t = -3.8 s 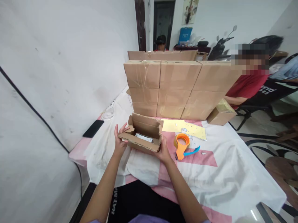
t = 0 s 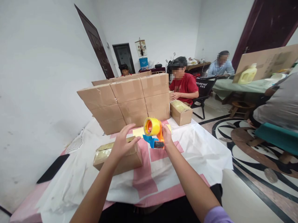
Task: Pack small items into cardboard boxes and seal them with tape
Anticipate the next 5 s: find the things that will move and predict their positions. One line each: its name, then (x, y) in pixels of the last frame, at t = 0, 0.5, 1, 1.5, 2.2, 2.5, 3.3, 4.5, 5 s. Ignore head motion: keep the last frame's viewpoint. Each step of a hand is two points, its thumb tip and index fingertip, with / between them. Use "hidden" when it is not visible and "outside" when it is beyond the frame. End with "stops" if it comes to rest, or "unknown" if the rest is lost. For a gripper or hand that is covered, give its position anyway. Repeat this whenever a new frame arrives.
orange and blue tape dispenser with yellow roll: (154, 132) (152, 138) (158, 132) (162, 129) (163, 130) (163, 129) (159, 136) (161, 134) (162, 134)
strip of clear tape: hidden hidden hidden hidden (159, 152) (160, 153) (157, 157) (155, 158) (156, 154)
left hand: (139, 136)/(136, 125) (153, 136)/(149, 119) (157, 140)/(158, 144) (159, 144)/(160, 149) (159, 156)/(156, 166) (159, 158)/(156, 168) (156, 158)/(156, 168) (154, 166)/(155, 173) (152, 167)/(155, 159)

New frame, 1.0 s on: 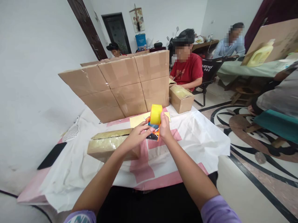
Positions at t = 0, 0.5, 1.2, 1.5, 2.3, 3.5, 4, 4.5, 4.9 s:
orange and blue tape dispenser with yellow roll: (155, 121) (159, 117) (161, 119) (161, 118) (156, 125) (158, 123) (159, 123) (158, 125) (157, 126)
strip of clear tape: hidden hidden (156, 142) (156, 143) (154, 147) (151, 149) (153, 145) (153, 148) (152, 149)
left hand: (154, 129)/(155, 133) (156, 134)/(157, 139) (156, 146)/(152, 156) (156, 148)/(152, 158) (153, 148)/(152, 157) (150, 157)/(151, 163) (147, 158)/(151, 149) (147, 157)/(155, 150) (147, 160)/(155, 150)
right hand: (162, 110)/(155, 117) (168, 109)/(157, 116) (173, 104)/(164, 111) (170, 107)/(165, 118) (163, 108)/(158, 115) (168, 109)/(161, 118) (171, 109)/(159, 114) unknown

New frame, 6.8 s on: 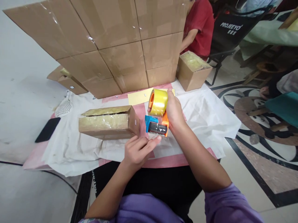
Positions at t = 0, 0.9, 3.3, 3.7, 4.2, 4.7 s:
orange and blue tape dispenser with yellow roll: (158, 111) (158, 112) (165, 106) (157, 108) (155, 116) (155, 116)
strip of clear tape: (155, 136) (155, 136) (148, 134) (138, 133) (123, 142) (112, 118)
left hand: (152, 141)/(160, 138) (152, 142)/(161, 137) (146, 141)/(139, 126) (138, 142)/(128, 125) (118, 147)/(109, 128) (107, 134)/(103, 121)
right hand: (169, 85)/(155, 94) (168, 86)/(155, 95) (181, 79)/(164, 89) (152, 94)/(153, 98) (139, 111)/(142, 111) (115, 119)/(122, 122)

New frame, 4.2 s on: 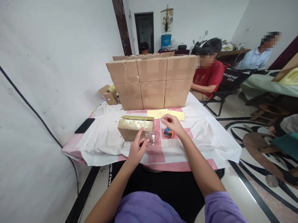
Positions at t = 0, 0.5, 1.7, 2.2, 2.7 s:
small cardboard box: (135, 128) (135, 128) (136, 127) (136, 127) (167, 96)
strip of clear tape: (150, 138) (153, 119) hidden hidden hidden
left hand: (147, 140)/(143, 127) (139, 131)/(136, 123) (139, 131)/(145, 130) (140, 135)/(144, 132) (142, 139)/(145, 135)
right hand: (162, 120)/(163, 121) (155, 119)/(157, 122) (162, 116)/(163, 116) (149, 140)/(150, 117) (173, 112)/(190, 97)

